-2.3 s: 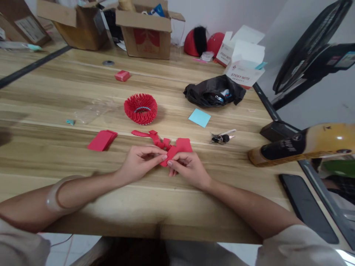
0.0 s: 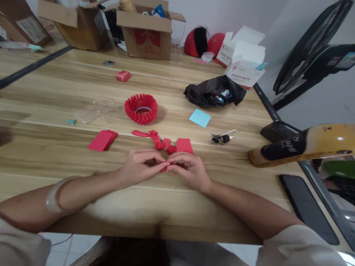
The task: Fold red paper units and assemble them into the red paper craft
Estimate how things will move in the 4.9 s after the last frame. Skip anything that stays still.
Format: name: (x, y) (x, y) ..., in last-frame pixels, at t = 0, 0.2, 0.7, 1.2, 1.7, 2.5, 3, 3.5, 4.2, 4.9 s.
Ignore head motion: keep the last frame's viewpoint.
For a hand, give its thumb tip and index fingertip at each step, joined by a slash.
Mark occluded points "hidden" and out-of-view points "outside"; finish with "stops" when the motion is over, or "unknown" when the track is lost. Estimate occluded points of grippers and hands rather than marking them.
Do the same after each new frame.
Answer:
folded red paper unit: (166, 166) (167, 162) (169, 161) (169, 161) (169, 161) (169, 161) (169, 159) (168, 164) (165, 156) (165, 157)
right hand: (167, 169)/(167, 165) (172, 164)/(170, 162) (171, 164)/(170, 162) (171, 163)/(172, 163) (171, 164)/(173, 164) (171, 163)/(172, 164) (171, 164)/(172, 163) (169, 166)/(169, 169) (176, 158)/(176, 145) (191, 150)/(182, 138)

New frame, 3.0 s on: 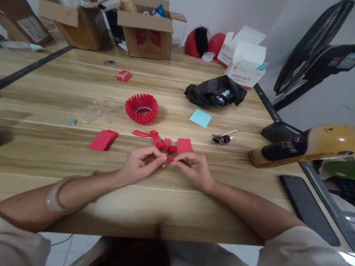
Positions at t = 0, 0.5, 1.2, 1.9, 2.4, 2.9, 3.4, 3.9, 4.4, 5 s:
folded red paper unit: hidden hidden (182, 150) (186, 145) (170, 161) (165, 159) (168, 167) (169, 162) stops
left hand: (166, 159)/(165, 164) (167, 165)/(167, 165) (164, 159)/(163, 161) (166, 164)/(167, 162) (167, 165)/(168, 157) (162, 158)/(163, 159) (162, 162)/(165, 161) (168, 162)/(167, 158) (168, 162)/(170, 158) (167, 162)/(170, 159)
right hand: (171, 164)/(172, 164) (170, 166)/(169, 169) (177, 158)/(177, 145) (191, 150)/(182, 138) (179, 166)/(174, 160) (180, 168)/(168, 164) (170, 168)/(169, 165) (170, 164)/(173, 166) (172, 158)/(169, 162) (172, 159)/(171, 160)

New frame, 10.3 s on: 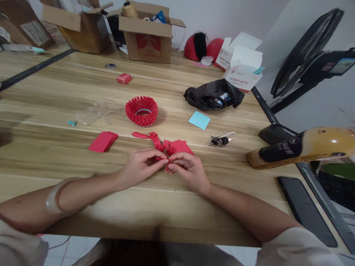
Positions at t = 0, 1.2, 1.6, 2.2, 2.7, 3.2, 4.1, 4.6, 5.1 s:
left hand: (166, 161)/(167, 162) (166, 163)/(166, 162) (162, 162)/(168, 160) (166, 164)/(169, 165) (166, 164)/(169, 165) (167, 163)/(168, 162) (165, 160)/(169, 154) (165, 161)/(170, 156) (165, 160)/(170, 159)

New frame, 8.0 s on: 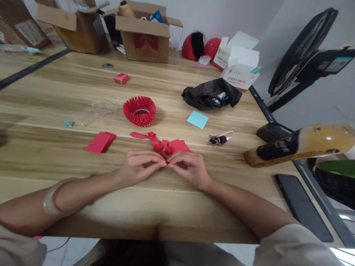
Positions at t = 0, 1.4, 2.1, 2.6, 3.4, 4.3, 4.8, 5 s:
folded red paper unit: (167, 162) (167, 160) (162, 156) stops
left hand: (164, 165)/(167, 166) (163, 162)/(164, 163) (158, 155)/(159, 156) (159, 154)/(162, 150) (159, 157)/(163, 154) stops
right hand: (170, 166)/(169, 168) (171, 162)/(170, 163) (175, 157)/(177, 148) (184, 152)/(178, 151) (185, 151)/(181, 150) (179, 155)/(179, 158) (177, 155)/(176, 152) (181, 153)/(178, 151)

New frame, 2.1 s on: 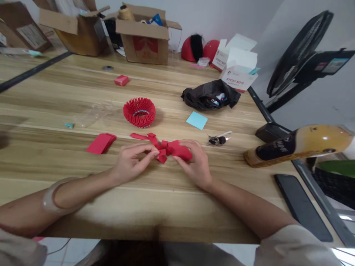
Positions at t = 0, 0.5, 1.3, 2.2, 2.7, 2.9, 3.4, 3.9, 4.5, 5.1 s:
red paper sheet: (179, 149) (178, 149) (177, 151) (173, 148) (172, 148) (173, 151) (168, 166) (168, 161) (169, 160) (167, 164)
left hand: (157, 156)/(159, 157) (158, 155)/(161, 151) (159, 158)/(162, 155) (161, 157)/(164, 155) (162, 158)/(164, 156) (162, 158)/(164, 156) (166, 168)/(167, 163) (160, 160)/(163, 160) (164, 160)/(164, 152) (165, 162)/(165, 157)
right hand: (174, 158)/(176, 148) (183, 152)/(177, 151) (184, 151)/(180, 151) (178, 156)/(178, 159) (176, 155)/(175, 153) (181, 153)/(177, 152) (173, 165)/(171, 163) (175, 163)/(172, 162) (169, 163)/(171, 161) (170, 159)/(169, 164)

